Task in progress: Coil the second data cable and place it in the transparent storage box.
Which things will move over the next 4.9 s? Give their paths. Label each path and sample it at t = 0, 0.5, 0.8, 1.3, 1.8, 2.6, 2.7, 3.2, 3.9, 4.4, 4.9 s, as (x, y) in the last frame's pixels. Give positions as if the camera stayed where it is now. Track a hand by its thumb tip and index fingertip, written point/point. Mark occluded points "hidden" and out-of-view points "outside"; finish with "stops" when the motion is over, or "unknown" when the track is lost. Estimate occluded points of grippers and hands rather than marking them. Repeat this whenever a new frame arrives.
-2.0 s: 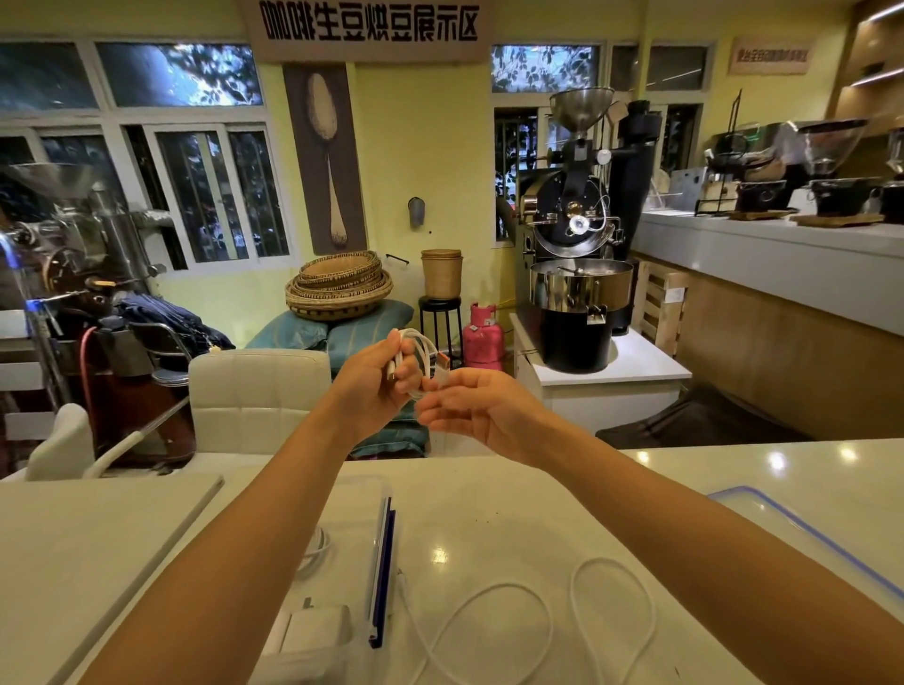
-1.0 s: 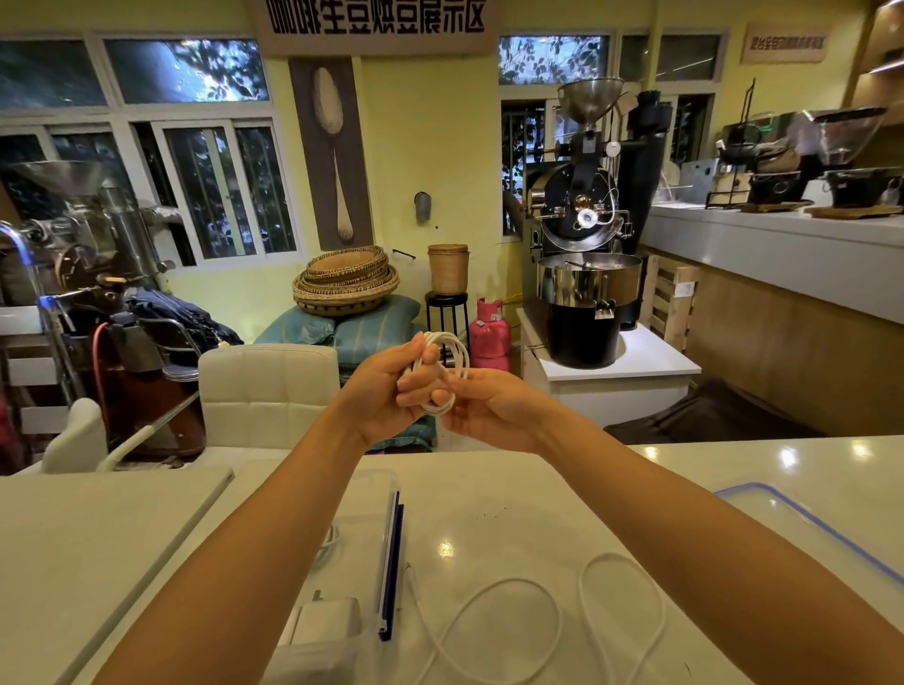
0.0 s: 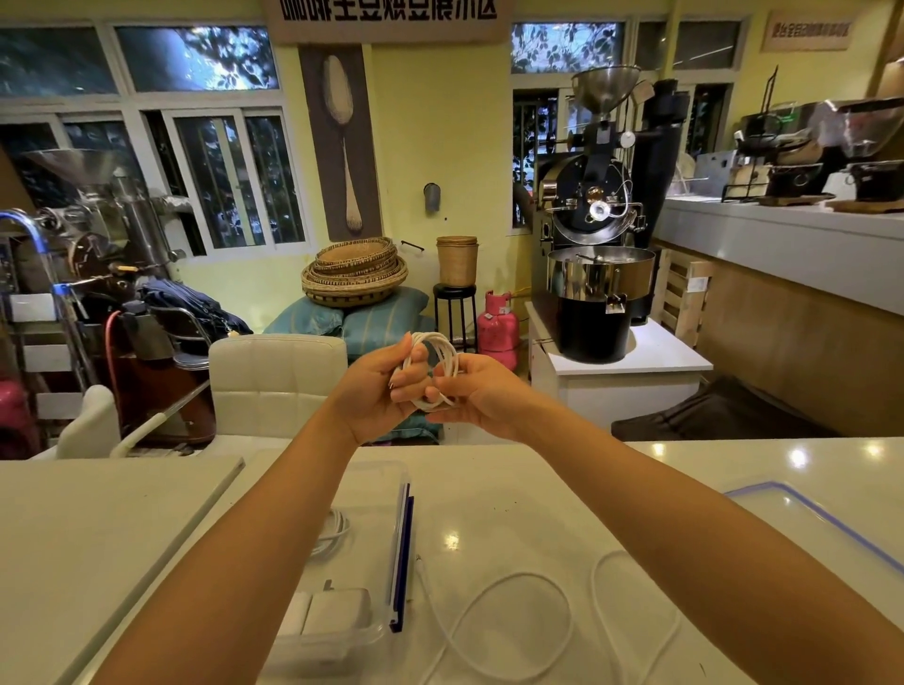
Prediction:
white data cable: (428, 370) (392, 385) (370, 408) (343, 482) (350, 517) (359, 532) (359, 535) (370, 534) (368, 529) stops
left hand: (415, 331)/(420, 358) (374, 359)/(389, 379) (356, 380)/(364, 408) (337, 464)/(329, 487) (341, 502)/(332, 499) (349, 505)/(356, 509) (347, 506)/(355, 509) (358, 503)/(348, 505) (364, 502)/(353, 511) (351, 489)/(353, 494) (346, 477)/(357, 475)
right hand: (425, 380)/(413, 373) (397, 392)/(405, 394) (380, 409)/(390, 416) (360, 473)/(364, 480) (364, 499)/(369, 489) (367, 523)/(379, 500) (365, 521)/(380, 509) (373, 528)/(378, 509) (368, 522)/(381, 497) (383, 507)/(388, 493) (396, 481)/(386, 470)

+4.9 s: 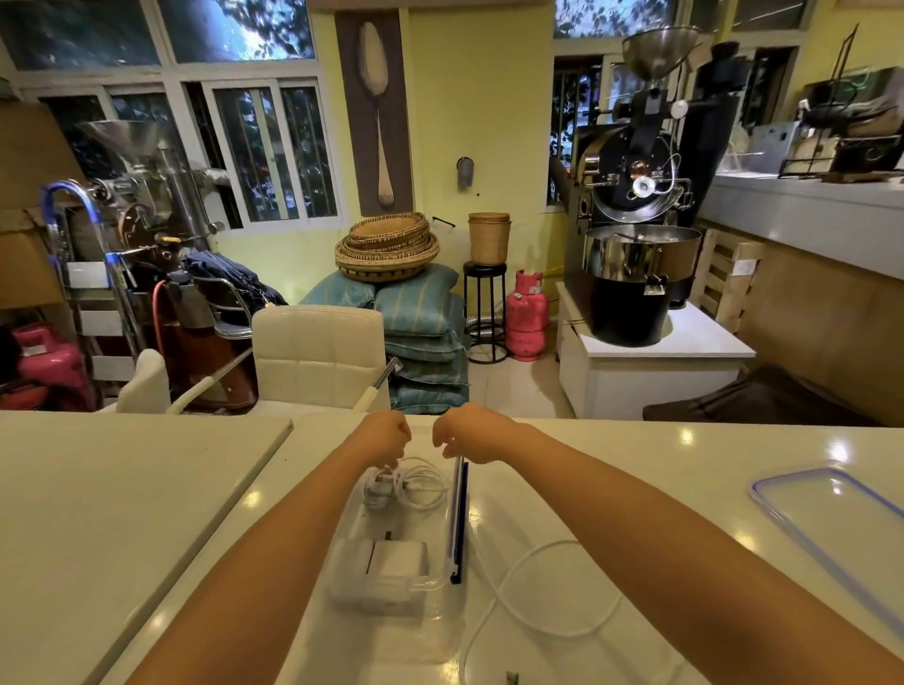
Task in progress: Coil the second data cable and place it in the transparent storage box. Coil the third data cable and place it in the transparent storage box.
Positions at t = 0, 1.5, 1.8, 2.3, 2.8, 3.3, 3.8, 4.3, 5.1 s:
thick white data cable: (551, 600) (589, 641) (596, 588) (570, 480) (550, 474) (610, 469) (624, 456) (588, 444) (550, 433)
left hand: (397, 440)/(405, 439) (500, 517)/(504, 524) (538, 449)/(545, 447) (599, 336)/(619, 328) (520, 290)/(533, 287) (531, 342)/(529, 350) (550, 314)/(585, 336) (588, 314)/(610, 313) (510, 307)/(509, 328)
right hand: (445, 446)/(434, 436) (570, 528)/(574, 533) (580, 407)/(575, 407) (557, 327)/(533, 330) (499, 406)/(477, 408) (527, 359)/(536, 372) (560, 286)/(568, 301) (550, 307)/(542, 325) (508, 432)/(519, 433)

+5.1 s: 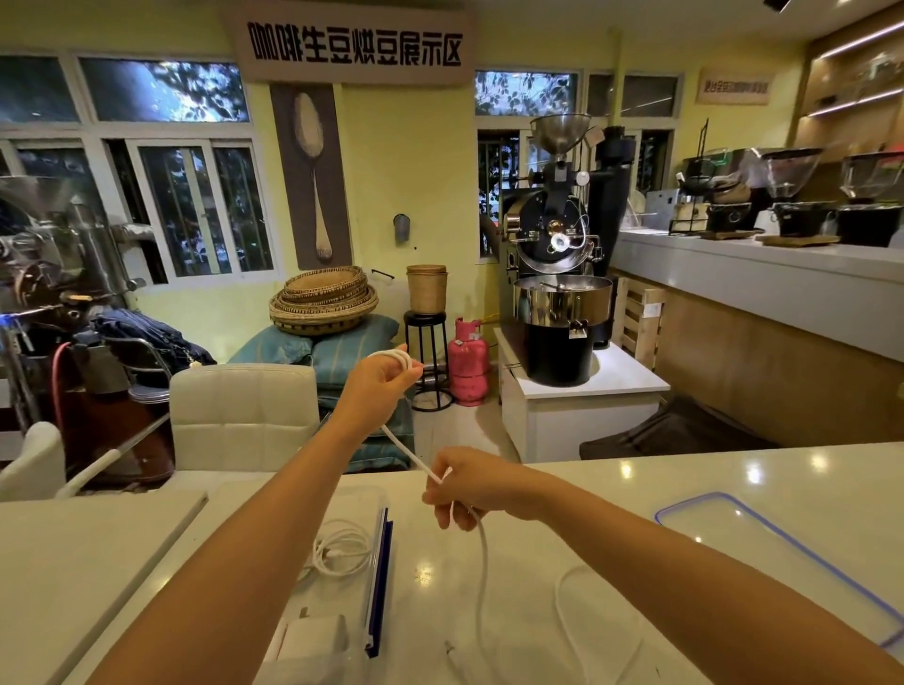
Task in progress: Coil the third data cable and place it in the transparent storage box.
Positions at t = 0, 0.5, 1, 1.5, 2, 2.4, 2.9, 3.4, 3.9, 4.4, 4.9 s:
thick white data cable: (452, 487) (482, 446) (492, 452) (436, 422) (428, 423) (473, 431) (477, 393) (414, 358) (425, 379) (484, 392) (489, 362)
left hand: (420, 365)/(421, 385) (459, 396)/(483, 411) (489, 384)/(515, 406) (454, 346)/(465, 354) (429, 401)/(427, 425) (460, 397)/(487, 431) (486, 338)/(507, 361) (436, 305)/(445, 317) (430, 367)/(443, 399) (472, 357)/(510, 388) (490, 330)/(511, 349)
right hand: (420, 489)/(428, 489) (444, 348)/(449, 365) (458, 356)/(465, 380) (428, 425)/(422, 459) (434, 444)/(447, 459) (455, 380)/(464, 388) (465, 343)/(443, 364) (420, 420)/(403, 440) (458, 361)/(467, 375) (479, 324)/(485, 337) (454, 371)/(454, 401)

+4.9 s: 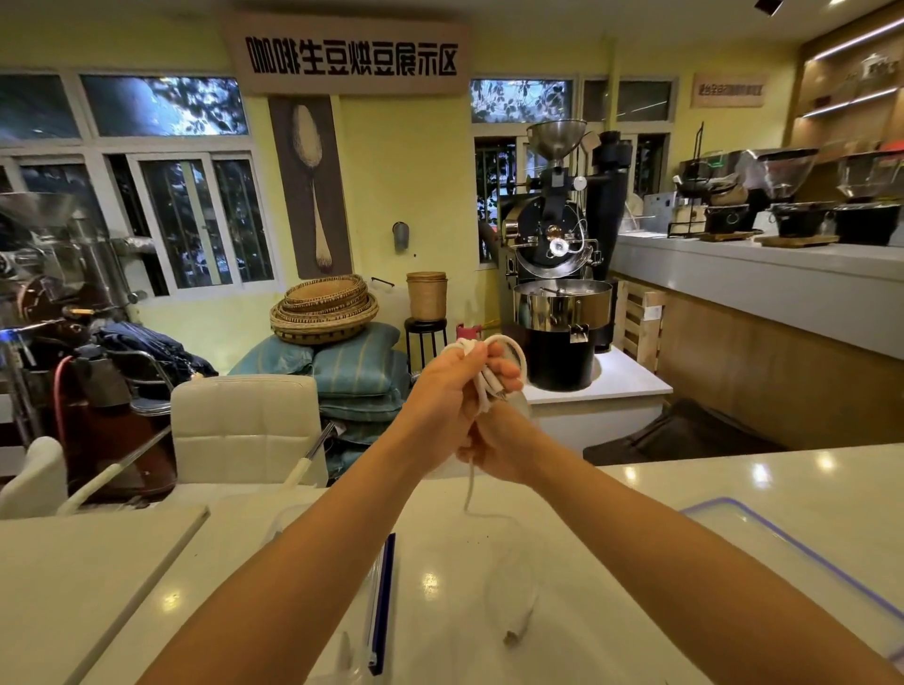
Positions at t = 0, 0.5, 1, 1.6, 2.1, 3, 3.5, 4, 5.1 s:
thick white data cable: (489, 371) (406, 387) (475, 425) (501, 392) (425, 377) (474, 458) (469, 429) (454, 412) (448, 434)
left hand: (490, 340)/(511, 358) (436, 362)/(441, 389) (472, 390)/(492, 422) (505, 357)/(515, 383) (442, 349)/(457, 376) (480, 418)/(488, 457) (483, 396)/(482, 416) (450, 384)/(479, 397) (434, 409)/(449, 427)
right hand: (454, 381)/(454, 411) (437, 451)/(436, 466) (472, 374)/(481, 372) (461, 368)/(473, 384) (420, 449)/(398, 459) (475, 385)/(484, 390) (461, 381)/(447, 405) (466, 380)/(456, 399) (464, 383)/(462, 406)

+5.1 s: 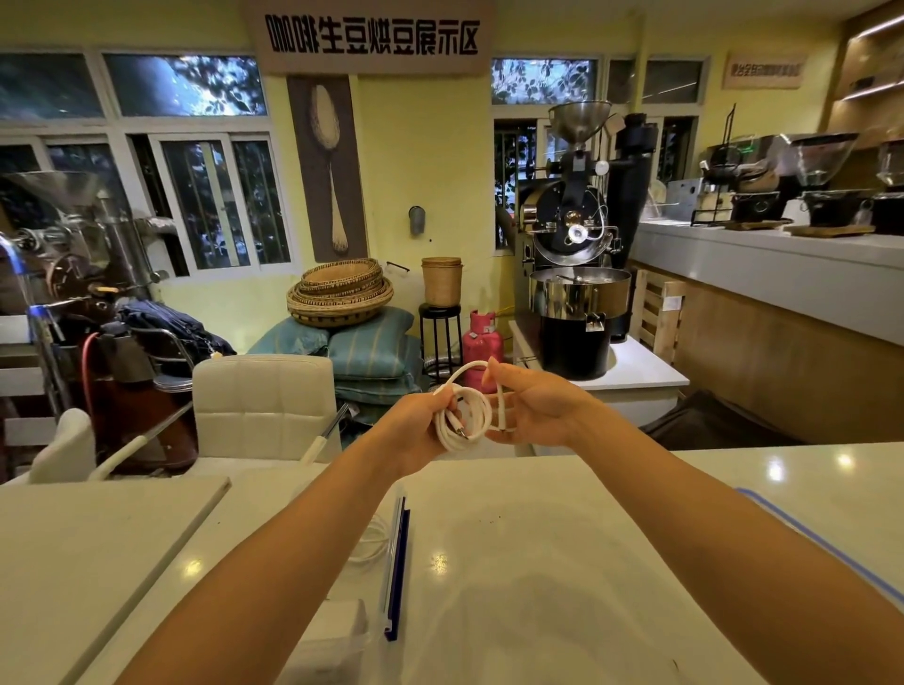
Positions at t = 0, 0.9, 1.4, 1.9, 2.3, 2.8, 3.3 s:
thick white data cable: (465, 414) (461, 426) (463, 416) (443, 409) (405, 415) (358, 447) (338, 479)
left hand: (452, 389)/(467, 407) (453, 404)/(471, 415) (455, 395)/(479, 407) (434, 385)/(448, 404) (399, 391)/(414, 409) (363, 418)/(377, 440) (342, 446)/(346, 475)
right hand: (482, 364)/(480, 386) (465, 393)/(454, 395) (462, 380)/(460, 390) (454, 371)/(445, 399) (415, 402)/(416, 400) (374, 459)/(366, 410) (354, 466)/(335, 458)

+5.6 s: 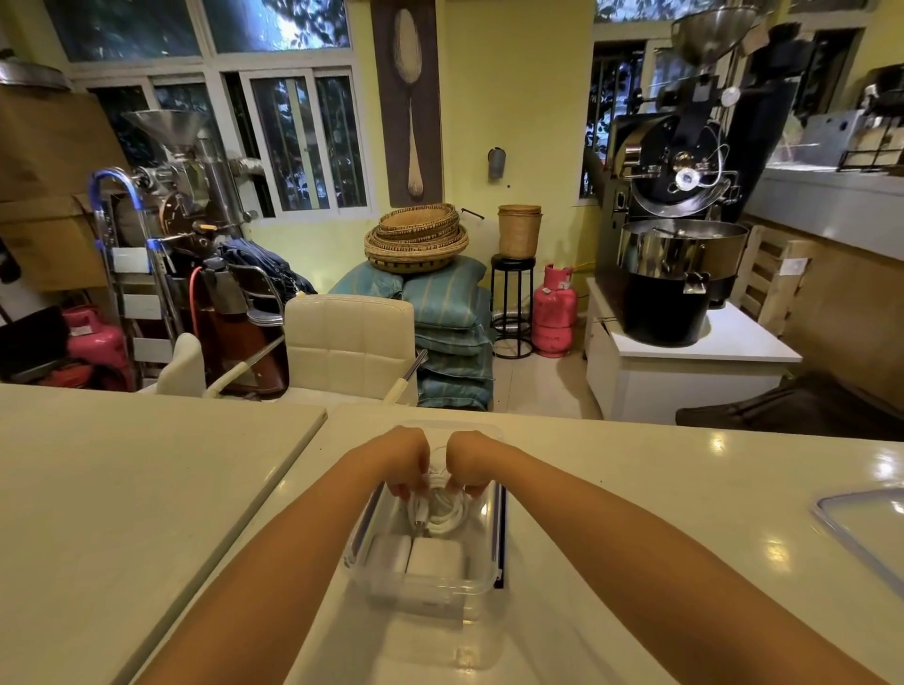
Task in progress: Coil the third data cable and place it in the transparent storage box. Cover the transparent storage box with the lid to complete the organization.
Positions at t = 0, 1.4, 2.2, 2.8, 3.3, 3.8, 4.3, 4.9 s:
left hand: (425, 490)/(419, 472) (449, 453)/(441, 426) (362, 417)/(365, 417) (196, 511)/(216, 491) (341, 470)/(357, 450) (602, 424)/(610, 419) (808, 488)/(797, 474) outside/(860, 534)
right hand: (450, 487)/(456, 481) (436, 448)/(439, 437) (424, 426)/(437, 410) (306, 462)/(323, 437) (440, 428)/(444, 412) (743, 444)/(727, 432) outside outside

